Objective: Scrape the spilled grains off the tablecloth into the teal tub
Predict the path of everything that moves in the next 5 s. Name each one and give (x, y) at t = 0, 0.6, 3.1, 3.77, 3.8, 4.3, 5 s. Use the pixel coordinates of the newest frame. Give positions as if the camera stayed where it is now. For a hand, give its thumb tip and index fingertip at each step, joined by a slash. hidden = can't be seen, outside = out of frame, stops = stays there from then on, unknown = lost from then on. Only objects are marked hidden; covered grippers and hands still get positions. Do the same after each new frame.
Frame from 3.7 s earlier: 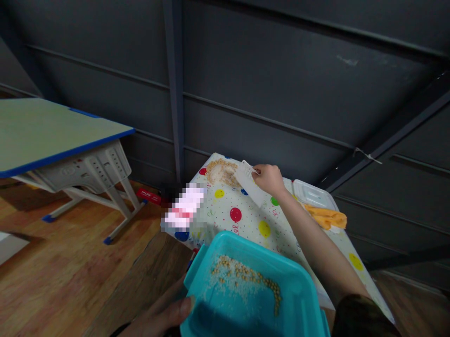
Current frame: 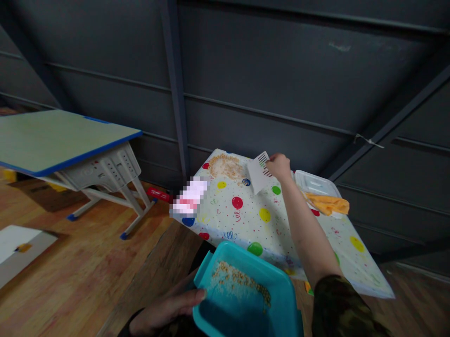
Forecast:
teal plastic tub: (246, 292) hidden (282, 256) (277, 274) (276, 276) (264, 288) (264, 285)
white slotted scraper: (259, 172) (263, 176) (251, 175) (249, 178) (249, 178) (247, 181) (245, 179)
right hand: (268, 163)/(268, 161) (269, 166)/(269, 164) (253, 163)/(251, 162) (252, 166)/(249, 166) (252, 167)/(250, 166) (252, 171)/(250, 171) (248, 171)/(246, 170)

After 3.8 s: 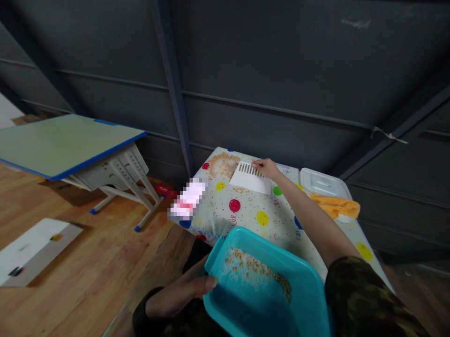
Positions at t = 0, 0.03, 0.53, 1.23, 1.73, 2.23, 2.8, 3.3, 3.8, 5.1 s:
teal plastic tub: (266, 286) (264, 287) (251, 299) (253, 294) (240, 312) (230, 289) stops
white slotted scraper: (250, 177) (250, 178) (249, 180) (247, 179) (252, 177) (247, 181) (249, 181) (244, 181) hidden (262, 195)
left hand: (215, 279)/(229, 245) (212, 280)/(228, 247) (206, 286)/(224, 253) (209, 307)/(223, 264) (204, 306)/(225, 274) (199, 294)/(214, 272) (200, 289)/(213, 274) (198, 287)/(210, 272) (198, 287)/(211, 279) (199, 288)/(210, 273)
right hand: (253, 165)/(251, 165) (254, 166)/(251, 165) (254, 171)/(252, 169) (250, 170)/(247, 169) (258, 167)/(256, 166) (252, 171)/(249, 170) (255, 170)/(253, 169) (252, 180)/(249, 178) unknown

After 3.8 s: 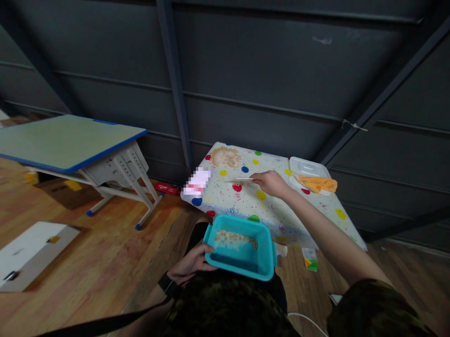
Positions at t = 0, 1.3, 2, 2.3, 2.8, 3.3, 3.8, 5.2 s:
white slotted scraper: hidden (260, 174) (248, 183) (249, 189) (253, 189) (258, 208) (262, 216) (257, 181)

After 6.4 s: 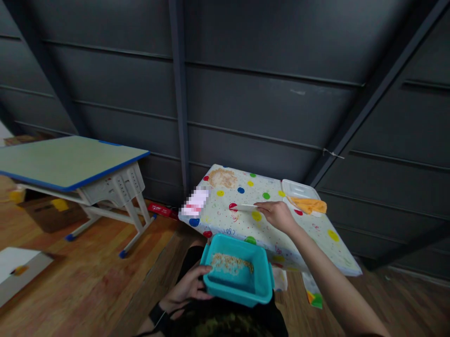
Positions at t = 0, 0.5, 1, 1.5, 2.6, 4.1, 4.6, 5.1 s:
white slotted scraper: (245, 208) (244, 217) (253, 215) (254, 223) (255, 248) (252, 216) (252, 223) (264, 235)
right hand: (260, 209)/(253, 206) (261, 218)/(252, 217) (271, 217)/(262, 215) (277, 224)/(267, 222) (282, 255)/(266, 246) (269, 217)/(260, 215) (272, 225)/(262, 225) (285, 238)/(275, 237)

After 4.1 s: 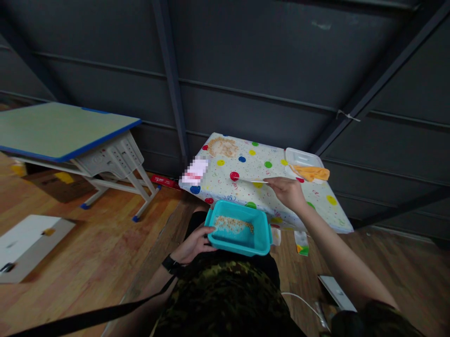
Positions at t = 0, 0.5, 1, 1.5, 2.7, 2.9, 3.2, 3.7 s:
white slotted scraper: (253, 183) (253, 189) (265, 200) (250, 184) (251, 183) (247, 190) (251, 205) (258, 201)
right hand: (271, 184)/(262, 182) (273, 191)/(263, 191) (286, 202)/(276, 201) (266, 185)/(257, 186) (267, 186)/(258, 180) (265, 191)/(254, 186) (274, 210)/(259, 203) (277, 207)/(265, 200)

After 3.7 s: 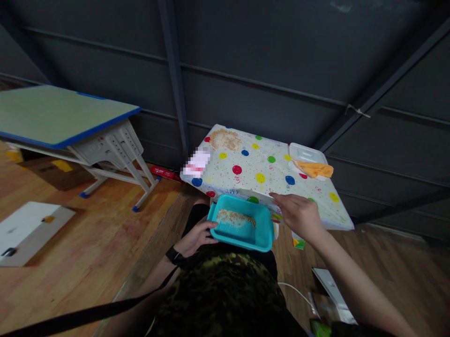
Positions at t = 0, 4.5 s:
teal plastic tub: (241, 223) (255, 211)
left hand: (216, 224)/(222, 220) (214, 211)/(221, 210)

